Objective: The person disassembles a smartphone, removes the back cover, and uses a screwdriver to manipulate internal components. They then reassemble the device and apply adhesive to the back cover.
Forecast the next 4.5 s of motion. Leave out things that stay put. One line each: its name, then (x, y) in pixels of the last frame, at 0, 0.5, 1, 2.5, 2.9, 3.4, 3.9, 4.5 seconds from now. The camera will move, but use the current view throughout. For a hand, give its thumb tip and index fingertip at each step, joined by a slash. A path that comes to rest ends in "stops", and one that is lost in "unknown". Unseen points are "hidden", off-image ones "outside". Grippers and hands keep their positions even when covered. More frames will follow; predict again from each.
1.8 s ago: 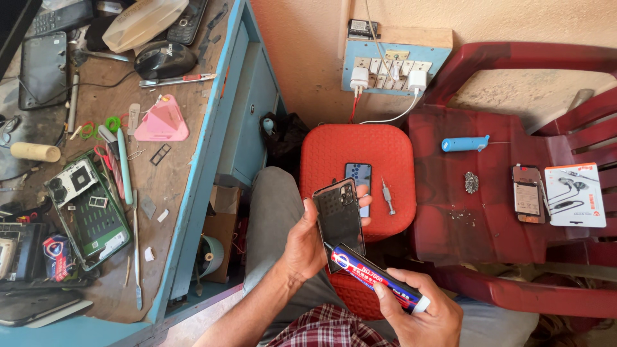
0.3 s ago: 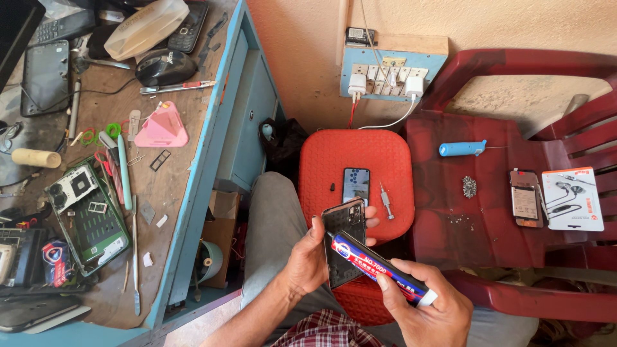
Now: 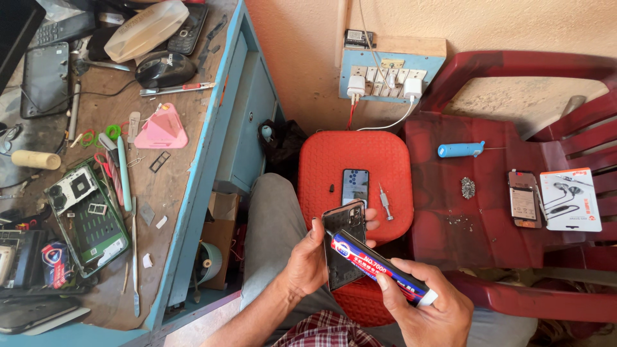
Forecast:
blue and red glue tube: (381, 270) (383, 264) (386, 262) (379, 277) (380, 280) (380, 278) (381, 287) (380, 298)
left hand: (311, 218)/(362, 207) (314, 222)/(363, 209) (316, 224)/(364, 212) (309, 212)/(358, 199) (310, 211)/(359, 198) (311, 212)/(359, 199) (309, 209)/(358, 196) (305, 202)/(355, 192)
right hand: (382, 277)/(395, 262) (384, 274)/(398, 257) (386, 273)/(400, 256) (380, 284)/(394, 268) (380, 286)/(393, 270) (379, 285)/(394, 270) (380, 294)/(394, 279) (382, 303)/(394, 290)

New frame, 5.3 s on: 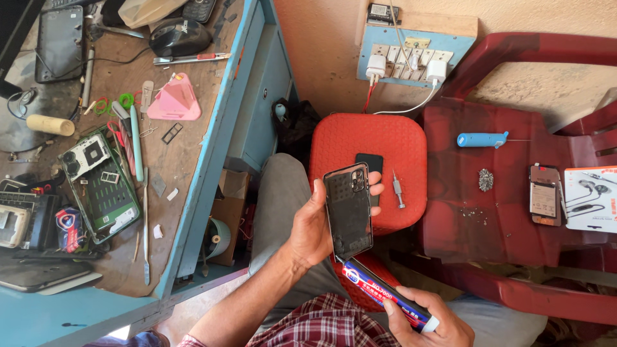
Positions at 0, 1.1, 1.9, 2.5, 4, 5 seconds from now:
black phone back cover: (349, 211) (345, 208) (346, 212) (344, 212) (343, 218) (344, 230)
blue and red glue tube: (388, 295) (412, 294) (420, 281) (420, 289) (415, 264) (404, 249)
left hand: (314, 178)/(365, 170) (307, 172)/(360, 164) (308, 175)/(361, 168) (305, 174)/(358, 166) (308, 180)/(359, 174) (322, 208)/(357, 186)
right hand: (389, 301)/(403, 289) (412, 299)/(425, 291) (420, 290)/(435, 278) (420, 292)/(432, 284) (427, 287)/(426, 254) (398, 262)/(412, 237)

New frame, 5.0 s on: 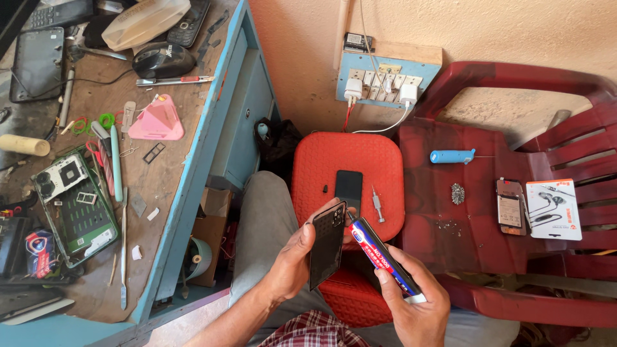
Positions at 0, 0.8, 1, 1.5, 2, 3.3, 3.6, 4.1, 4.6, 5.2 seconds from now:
black phone back cover: (327, 244) (301, 234) (294, 227) (303, 186) (320, 161) (325, 163) stops
blue and red glue tube: (385, 260) (402, 279) (402, 270) (444, 287) (463, 303) (437, 295) (431, 292) (398, 276) (356, 274) (357, 275)
small black glue cap: (325, 188) (325, 188) (325, 188) (325, 188) (325, 188) hidden hidden hidden (331, 221) (333, 223)
left hand: (305, 223)/(338, 202) (266, 198)/(311, 193) (261, 191)/(303, 187) (288, 147)/(319, 162) (337, 137)/(339, 150) (320, 196)/(322, 197) (320, 196)/(322, 198) (338, 213)/(339, 209) (321, 214)/(329, 213) (321, 217)/(331, 214)
right hand: (380, 273)/(391, 248) (407, 296)/(397, 261) (403, 295)/(397, 265) (439, 296)/(434, 269) (458, 316)/(453, 286) (433, 306)/(429, 274) (428, 303)/(423, 273) (388, 288)/(391, 263) (347, 285)/(357, 254) (348, 286)/(358, 255)

